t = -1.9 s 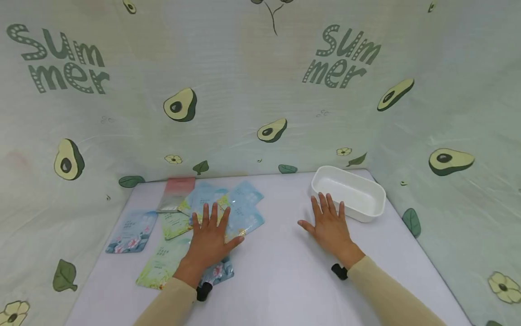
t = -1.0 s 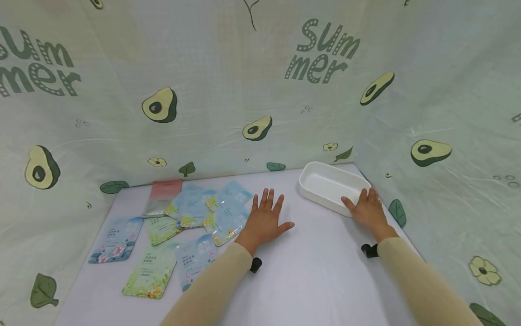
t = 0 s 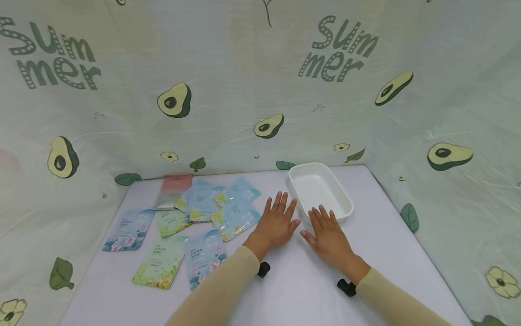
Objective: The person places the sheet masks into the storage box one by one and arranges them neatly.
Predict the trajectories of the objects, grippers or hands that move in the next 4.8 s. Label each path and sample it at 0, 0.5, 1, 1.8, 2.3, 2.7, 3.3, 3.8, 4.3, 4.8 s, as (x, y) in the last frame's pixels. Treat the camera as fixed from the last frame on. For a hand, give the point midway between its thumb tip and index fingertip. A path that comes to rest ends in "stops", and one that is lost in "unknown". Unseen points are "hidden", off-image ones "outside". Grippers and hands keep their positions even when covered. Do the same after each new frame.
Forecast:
white storage box: (320, 192) (316, 193) (312, 194) (288, 212) (285, 217) stops
blue mask packet with pink lotus: (206, 259) (206, 259) (206, 259) (206, 259) (206, 259) (206, 259) (206, 259) (206, 259) (200, 256) (198, 249)
light blue mask packet with yellow flowers: (237, 218) (237, 218) (237, 218) (237, 218) (237, 218) (237, 218) (233, 215) (211, 207) (208, 203) (208, 203)
left hand: (299, 212) (301, 215) (314, 217) (285, 225) unknown
right hand: (309, 225) (304, 225) (335, 195) (309, 216) (304, 226) stops

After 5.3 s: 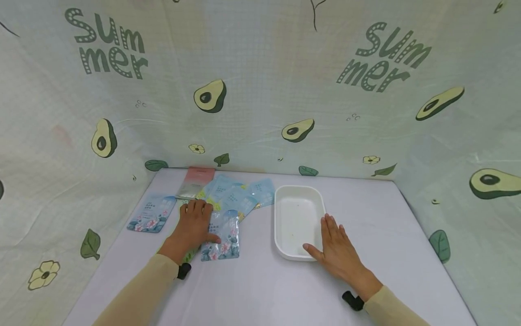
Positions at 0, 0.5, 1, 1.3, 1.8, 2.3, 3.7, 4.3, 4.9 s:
blue mask packet with pink lotus: (221, 235) (220, 227) (218, 229) (221, 227) (224, 222) (224, 225) (282, 204) (301, 212) (300, 214)
left hand: (213, 230) (213, 220) (211, 218) (213, 215) (216, 208) (218, 213) (277, 193) (299, 201) (298, 203)

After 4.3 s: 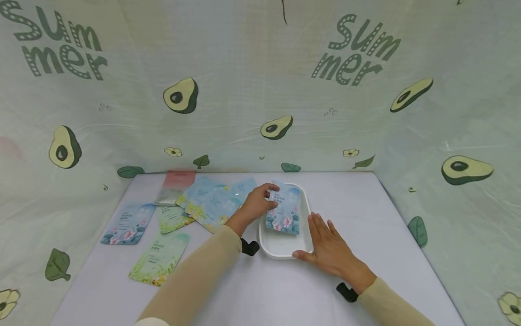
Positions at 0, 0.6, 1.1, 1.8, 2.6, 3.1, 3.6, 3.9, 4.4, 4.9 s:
blue mask packet with pink lotus: (283, 209) (282, 210) (281, 212) (274, 220) stops
light blue mask packet with yellow flowers: (212, 208) (212, 208) (212, 208) (212, 208) (214, 210) (213, 213) (219, 218) (220, 218) (221, 216) (221, 211)
left hand: (281, 198) (280, 201) (279, 201) (264, 193) (208, 213) (211, 223) (218, 228) (222, 216) (220, 215) (219, 208)

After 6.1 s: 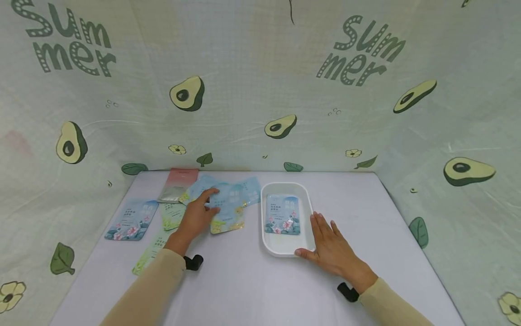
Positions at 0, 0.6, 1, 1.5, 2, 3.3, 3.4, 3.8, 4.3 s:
light blue mask packet with yellow flowers: (228, 209) (233, 206) (249, 200) (271, 201) (282, 206) (285, 210) stops
left hand: (218, 202) (221, 198) (239, 191) (264, 191) (276, 197) (280, 200) (280, 200) (262, 191) (229, 197)

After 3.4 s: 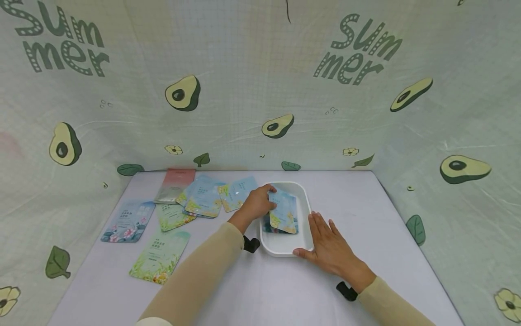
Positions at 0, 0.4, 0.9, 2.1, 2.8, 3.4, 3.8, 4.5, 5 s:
light blue mask packet with yellow flowers: (239, 193) (240, 193) (240, 194) (232, 214) (232, 216) (232, 211) (230, 209) (229, 209) (226, 207)
left hand: (278, 200) (260, 191) (227, 198) (230, 230) (225, 212) (222, 208) (220, 203) (219, 203) (215, 200)

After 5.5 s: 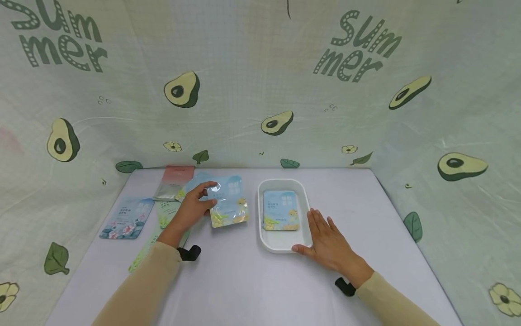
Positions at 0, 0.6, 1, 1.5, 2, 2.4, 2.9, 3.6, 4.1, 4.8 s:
light blue mask packet with yellow flowers: (228, 201) (257, 195) (279, 202) (282, 205) (282, 207) (281, 208) stops
light blue mask packet with yellow flowers: (205, 192) (205, 192) (205, 192) (205, 192) (205, 192) (205, 192) (205, 192) (205, 196) (209, 203) (212, 207)
left hand: (216, 193) (248, 185) (272, 192) (277, 194) (277, 195) (270, 192) (243, 191) (202, 203) (210, 218) (206, 206)

